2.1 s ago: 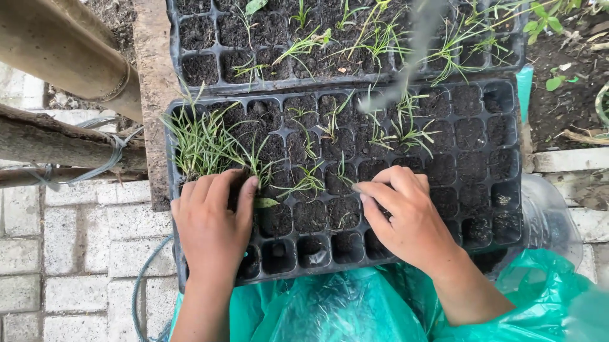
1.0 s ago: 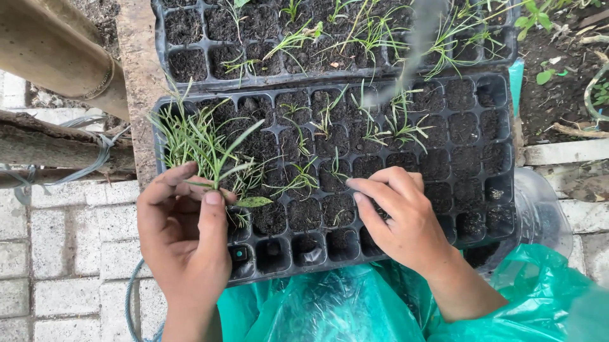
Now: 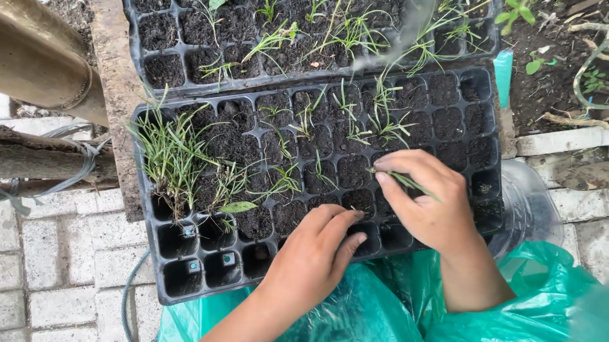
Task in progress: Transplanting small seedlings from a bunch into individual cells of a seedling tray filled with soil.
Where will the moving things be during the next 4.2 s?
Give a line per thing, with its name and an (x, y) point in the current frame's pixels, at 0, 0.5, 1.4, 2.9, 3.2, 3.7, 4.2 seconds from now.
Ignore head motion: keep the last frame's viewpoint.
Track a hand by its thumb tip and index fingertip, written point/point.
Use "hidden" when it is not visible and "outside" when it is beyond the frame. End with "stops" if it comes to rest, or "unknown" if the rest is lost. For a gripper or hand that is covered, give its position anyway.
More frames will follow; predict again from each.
thin green seedling: (398, 178) (354, 192) hidden (362, 174) stops
left hand: (362, 241)/(360, 213) (346, 210)/(340, 175) (345, 197)/(342, 168) (347, 177)/(340, 176) (349, 174)/(340, 179) (349, 176)/(340, 179) (348, 187)/(343, 170)
right hand: (383, 179)/(381, 167) (373, 197)/(358, 169) (368, 188)/(358, 178) (363, 180)/(354, 158) (367, 172)/(360, 166) (378, 184)/(375, 180) (380, 198)/(359, 180)

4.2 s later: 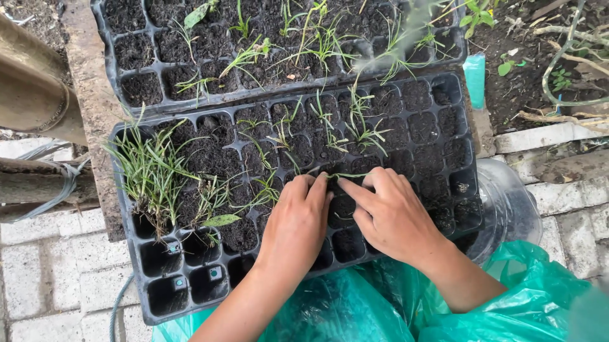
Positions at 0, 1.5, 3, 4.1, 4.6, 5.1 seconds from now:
left hand: (330, 192)/(325, 175) (341, 213)/(328, 179) (315, 232)/(305, 227) (340, 220)/(333, 188) (193, 194)/(190, 167) (186, 188)/(174, 177)
right hand: (363, 201)/(341, 184) (358, 201)/(342, 176) (336, 181)/(335, 174) (351, 207)/(344, 187) (339, 220)/(332, 208) (330, 227)/(321, 216)

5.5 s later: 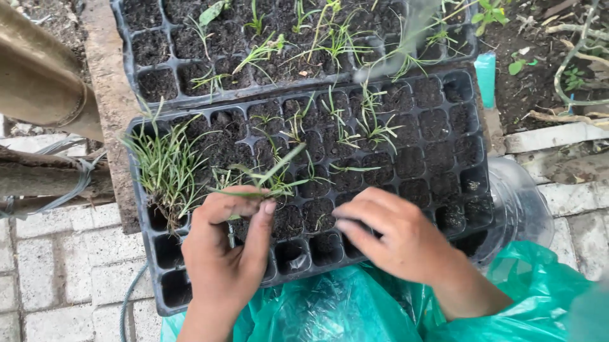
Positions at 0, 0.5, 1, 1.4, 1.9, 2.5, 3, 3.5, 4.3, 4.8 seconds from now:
thin green seedling: (268, 178) (338, 194) (336, 190) (336, 192) (343, 199) (404, 205) (401, 171) (387, 173) (387, 173) (393, 174)
left hand: (267, 206)/(244, 209) (331, 226)/(322, 223) (329, 220)/(321, 217) (330, 224)/(324, 219) (334, 230)/(329, 225) (378, 223)/(374, 220) (370, 223)/(370, 203) (381, 216)/(369, 178) stops
right hand: (343, 228)/(337, 215) (387, 196)/(375, 172) (378, 194)/(372, 168) (376, 194)/(370, 169) (376, 192)/(371, 171) (398, 228)/(391, 207) (391, 174)/(392, 165) (381, 174)/(382, 167) (380, 170)/(378, 166) (407, 185)/(403, 158)

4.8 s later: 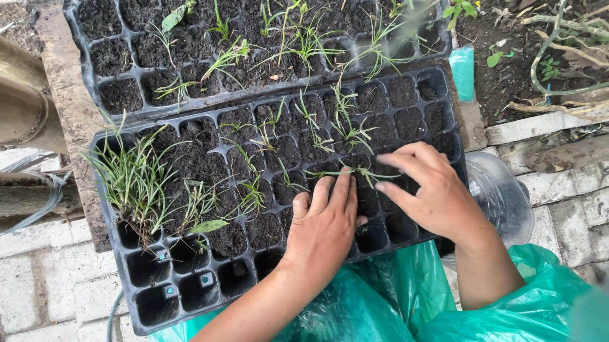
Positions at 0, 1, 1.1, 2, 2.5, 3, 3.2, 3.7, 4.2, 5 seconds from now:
left hand: (365, 218)/(351, 178) (366, 217)/(351, 177) (366, 217)/(351, 177) (364, 214)/(352, 178) (364, 215)/(355, 179) (356, 240)/(352, 200) (296, 260)/(295, 243) (191, 218)/(178, 204) (169, 228)/(157, 222) (187, 225)/(164, 218)
right hand: (385, 185)/(380, 159) (384, 178)/(361, 163) (382, 177)/(353, 163) (386, 194)/(363, 179) (385, 195)/(362, 183) (388, 208)/(370, 191) (347, 235)/(357, 229) (320, 228)/(312, 220) (298, 246)/(284, 223) (273, 258)/(265, 229)

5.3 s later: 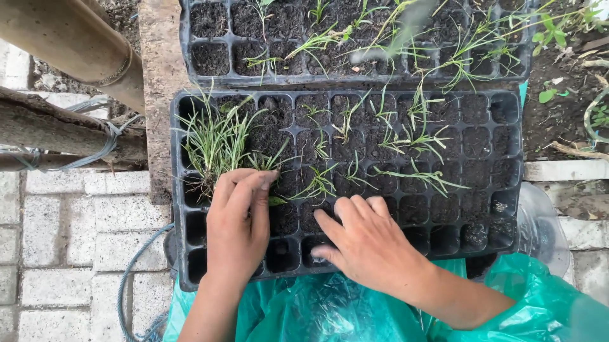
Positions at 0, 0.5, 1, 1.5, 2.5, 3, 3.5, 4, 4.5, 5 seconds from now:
small green seedling: (271, 163) (316, 92) (330, 76) hidden hidden hidden (309, 160) (304, 161) (312, 187) (327, 217)
left hand: (265, 188)/(269, 175) (309, 123)/(316, 106) (323, 95)/(320, 95) (318, 89)/(313, 89) (310, 88)/(310, 82) (314, 91)/(311, 91) (302, 197)/(306, 175) (301, 195)/(304, 169) (294, 213)/(294, 198) (325, 239)/(312, 212)
right hand: (316, 252)/(318, 212) (323, 239)/(320, 213) (324, 237)/(322, 215) (325, 236)/(323, 214) (355, 256)/(333, 241) (333, 262)/(328, 227) (320, 237)/(319, 206) (314, 235)/(318, 206) (341, 224)/(346, 218) (340, 236)/(336, 227)

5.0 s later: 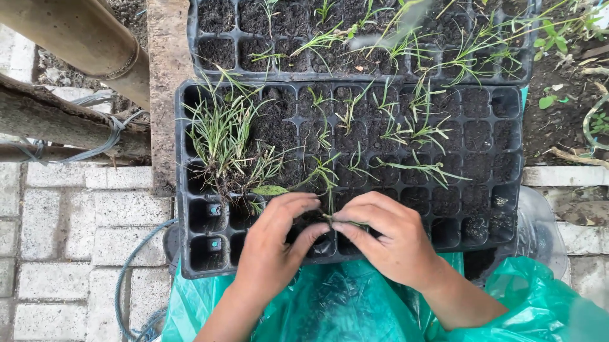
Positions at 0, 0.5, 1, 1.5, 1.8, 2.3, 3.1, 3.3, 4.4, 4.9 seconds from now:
small green seedling: (329, 209) (314, 208) (318, 207) (328, 208) (323, 209) (327, 210) (328, 210) (328, 208) stops
long-leaved green seedling: hidden hidden hidden hidden hidden hidden hidden hidden (260, 167) (307, 190)
left hand: (327, 231)/(315, 204) (307, 219)/(304, 204) (311, 216)/(313, 202) (312, 217)/(309, 203) (318, 219)/(311, 204) (314, 216)/(310, 198) (314, 216)/(308, 207) (312, 215)/(307, 207) (248, 190)/(240, 182) (293, 207)/(291, 192)
right hand: (342, 229)/(339, 219) (323, 214)/(319, 206) (325, 215)/(321, 200) (351, 214)/(339, 198) (336, 218)/(324, 201) (329, 212)/(327, 204) (330, 212)/(327, 203) (333, 217)/(332, 208) (354, 216)/(353, 207) (364, 219)/(370, 200)

